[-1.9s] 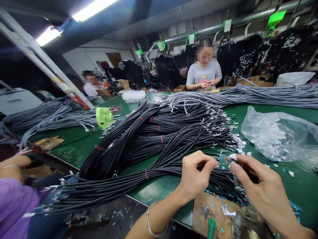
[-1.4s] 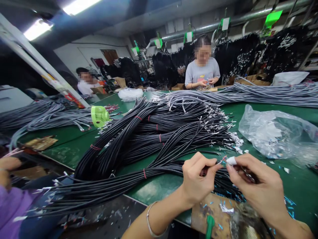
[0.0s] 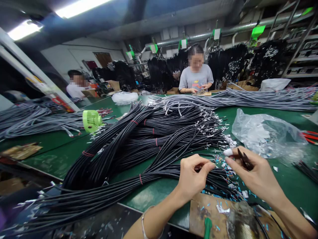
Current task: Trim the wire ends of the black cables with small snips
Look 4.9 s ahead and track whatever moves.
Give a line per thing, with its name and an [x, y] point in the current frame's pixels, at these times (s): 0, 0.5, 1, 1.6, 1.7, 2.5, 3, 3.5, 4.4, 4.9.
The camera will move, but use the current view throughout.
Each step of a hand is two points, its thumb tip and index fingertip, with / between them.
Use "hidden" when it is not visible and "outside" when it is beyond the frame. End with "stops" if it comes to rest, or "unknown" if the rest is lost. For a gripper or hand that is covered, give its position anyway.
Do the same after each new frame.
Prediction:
small black snips: [245, 160] [239, 168] [244, 162] [245, 171] [244, 171] [245, 167] [242, 168] [240, 170] [243, 164] [239, 170]
right hand: [226, 158]/[226, 158] [222, 162]/[223, 167] [225, 160]/[223, 157] [224, 166]/[227, 160] [223, 165]/[226, 159] [223, 164]/[224, 154] [220, 166]/[221, 154] [221, 166]/[219, 153] [225, 160]/[221, 146] [226, 168]/[221, 151]

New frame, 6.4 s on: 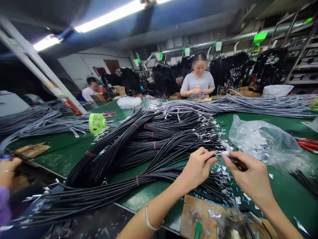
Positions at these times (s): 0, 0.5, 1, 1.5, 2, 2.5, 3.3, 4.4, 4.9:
small black snips: [239, 163] [236, 168] [232, 166] [233, 168] [242, 166] [238, 167] [237, 165] [235, 164] [232, 171]
black cable: [215, 155] [209, 161] [205, 158] [204, 158] [207, 162] [212, 166] [204, 157] [209, 162] [207, 157]
left hand: [215, 159]/[219, 153] [214, 162]/[217, 159] [212, 157]/[213, 157] [210, 155]/[213, 161] [216, 162]/[217, 163] [217, 160]/[208, 174] [214, 158]/[216, 162] [208, 160]/[209, 165] [203, 157]/[207, 162]
right hand: [224, 158]/[224, 157] [220, 162]/[220, 162] [219, 161]/[218, 155] [219, 161]/[216, 158] [221, 160]/[224, 165] [220, 163]/[222, 170] [222, 159]/[222, 160] [215, 162]/[219, 171] [217, 164]/[212, 160]

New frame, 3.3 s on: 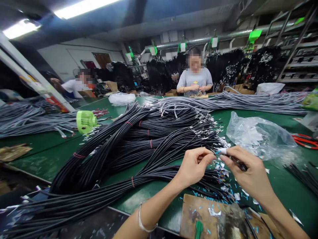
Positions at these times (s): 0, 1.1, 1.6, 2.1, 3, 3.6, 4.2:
small black snips: [239, 163] [236, 163] [234, 170] [234, 171] [240, 167] [237, 160] [248, 155]
black cable: [205, 155] [210, 161] [207, 155] [207, 156] [203, 161] [206, 163] [201, 161]
left hand: [215, 156]/[216, 161] [209, 158]/[210, 164] [204, 156]/[208, 161] [204, 156]/[208, 160] [216, 161]/[214, 166] [218, 164]/[218, 169] [215, 160]/[215, 169]
right hand: [224, 157]/[224, 158] [216, 160]/[220, 169] [219, 163]/[213, 158] [218, 162]/[212, 160] [222, 161]/[222, 160] [220, 160]/[224, 164] [238, 149]/[238, 147]

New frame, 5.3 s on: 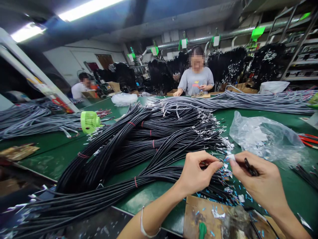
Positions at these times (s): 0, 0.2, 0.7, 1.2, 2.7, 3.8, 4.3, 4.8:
small black snips: [250, 168] [247, 170] [247, 173] [247, 173] [251, 172] [248, 176] [244, 177] [245, 178]
black cable: [207, 164] [205, 162] [206, 164] [207, 164] [211, 162] stops
left hand: [222, 163]/[222, 166] [220, 162]/[220, 164] [223, 163]/[222, 165] [221, 163]/[219, 164] [213, 161]/[215, 164] [211, 167]/[218, 165] [206, 161]/[214, 163] [207, 163]/[215, 163]
right hand: [230, 161]/[232, 168] [228, 164]/[230, 170] [228, 166]/[229, 170] [228, 167]/[229, 168] [232, 165]/[229, 159] [224, 170]/[229, 180] [225, 168]/[219, 161] [223, 168]/[217, 164]

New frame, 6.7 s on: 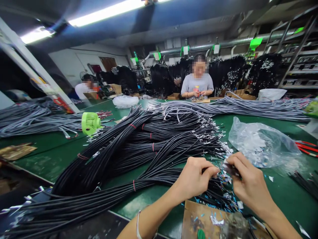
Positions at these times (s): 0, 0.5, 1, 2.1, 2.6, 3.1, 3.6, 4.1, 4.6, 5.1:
small black snips: [234, 171] [246, 163] [239, 163] [268, 155] [247, 176] [247, 175] [250, 175] [248, 169] [250, 170] [242, 178]
black cable: [208, 169] [211, 171] [209, 168] [206, 170] [205, 169] [206, 170] [207, 170] [206, 168] [205, 170] [202, 160]
left hand: [217, 168]/[219, 178] [219, 170]/[219, 172] [217, 167]/[217, 171] [219, 168]/[218, 174] [217, 168]/[216, 172] [220, 168]/[216, 174] [219, 169]/[217, 174] [218, 167]/[218, 173] [219, 168]/[216, 175] [212, 151]/[213, 163]
right hand: [232, 169]/[227, 169] [227, 161]/[229, 163] [224, 166]/[224, 167] [247, 153]/[246, 158] [228, 168]/[228, 171] [227, 167]/[228, 173] [229, 168]/[228, 160] [225, 167]/[223, 159] [225, 167]/[226, 156] [234, 168]/[231, 160]

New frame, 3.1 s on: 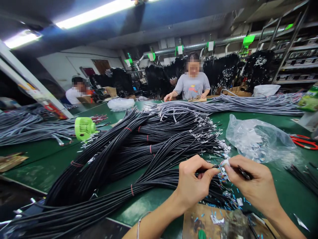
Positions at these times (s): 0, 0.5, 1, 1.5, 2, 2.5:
small black snips: [243, 173] [247, 173] [245, 166] [246, 167] [239, 176] [234, 162]
black cable: [204, 171] [204, 170] [203, 168] [203, 171] [200, 160] hidden
left hand: [217, 168]/[214, 173] [216, 168]/[214, 174] [215, 166]/[215, 172] [216, 167]/[214, 174] [208, 150]/[211, 162] [192, 157]/[192, 157]
right hand: [224, 166]/[225, 172] [226, 166]/[224, 158] [223, 166]/[220, 158] [222, 166]/[223, 154] [231, 166]/[227, 158] [230, 160]/[224, 152]

